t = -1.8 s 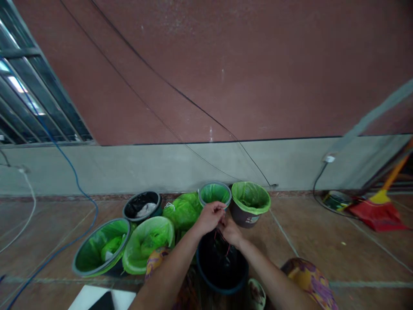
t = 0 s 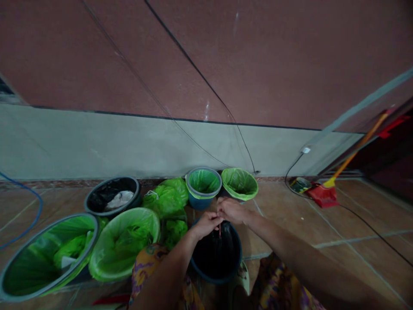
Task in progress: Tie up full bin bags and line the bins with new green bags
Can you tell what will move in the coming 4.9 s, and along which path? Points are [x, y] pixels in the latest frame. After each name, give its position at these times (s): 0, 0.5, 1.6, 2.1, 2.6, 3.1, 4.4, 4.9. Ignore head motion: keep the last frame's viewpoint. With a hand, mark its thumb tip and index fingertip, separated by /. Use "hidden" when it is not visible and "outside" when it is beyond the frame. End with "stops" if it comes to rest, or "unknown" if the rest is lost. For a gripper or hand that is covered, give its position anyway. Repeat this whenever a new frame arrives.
left hand: [227, 219]/[225, 223] [225, 216]/[224, 224] [218, 224]/[219, 227] [214, 225]/[216, 228] [210, 223]/[211, 230] [219, 225]/[216, 226] [213, 221]/[216, 225] [209, 225]/[211, 228]
right hand: [220, 213]/[220, 217] [226, 219]/[225, 226] [219, 227]/[217, 228] [229, 221]/[227, 225] [234, 225]/[230, 230] [223, 222]/[220, 228] [212, 229]/[210, 222] [215, 230]/[209, 230]

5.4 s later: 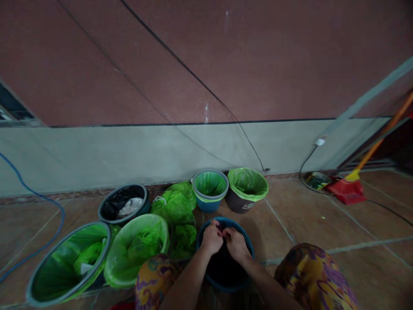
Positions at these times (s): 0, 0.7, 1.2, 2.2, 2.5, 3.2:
black bin bag with red drawstring: [223, 261] [225, 260] [225, 261] [224, 261] [227, 249] [172, 186]
left hand: [220, 237]/[221, 227] [220, 233]/[224, 236] [219, 238]/[220, 241] [222, 264]/[221, 244] [224, 250]/[219, 237] [164, 186]/[166, 181]
right hand: [227, 235]/[222, 237] [224, 238]/[224, 236] [226, 240]/[225, 237] [230, 247]/[227, 249] [228, 230]/[225, 230] [183, 174]/[180, 173]

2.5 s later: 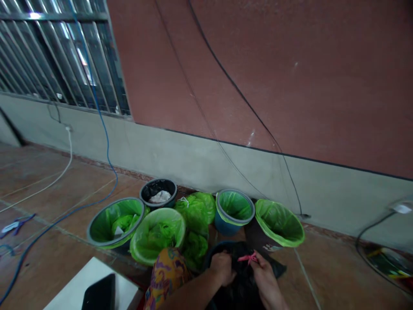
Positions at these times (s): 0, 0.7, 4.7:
black bin bag with red drawstring: [240, 277] [204, 193] [192, 193]
left hand: [236, 277]/[233, 261] [197, 190]/[199, 186] [229, 250]/[230, 239]
right hand: [247, 257]/[244, 256] [216, 185]/[213, 183] [234, 250]/[226, 237]

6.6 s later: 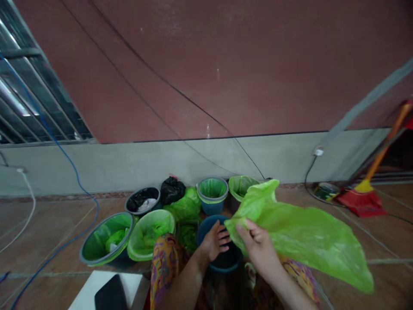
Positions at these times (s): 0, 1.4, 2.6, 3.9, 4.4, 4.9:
green bin bag: [300, 232] [219, 231] [231, 227] [221, 209] [217, 217] [220, 224]
left hand: [217, 219]/[227, 227] [178, 226]/[183, 223] [174, 229]/[179, 223] [186, 204]/[188, 201] [194, 211]/[200, 210] [173, 221]/[180, 211]
right hand: [235, 224]/[230, 228] [234, 214]/[237, 208] [258, 181]/[256, 187] [225, 235]/[226, 225] [207, 235]/[206, 232] [243, 230]/[242, 230]

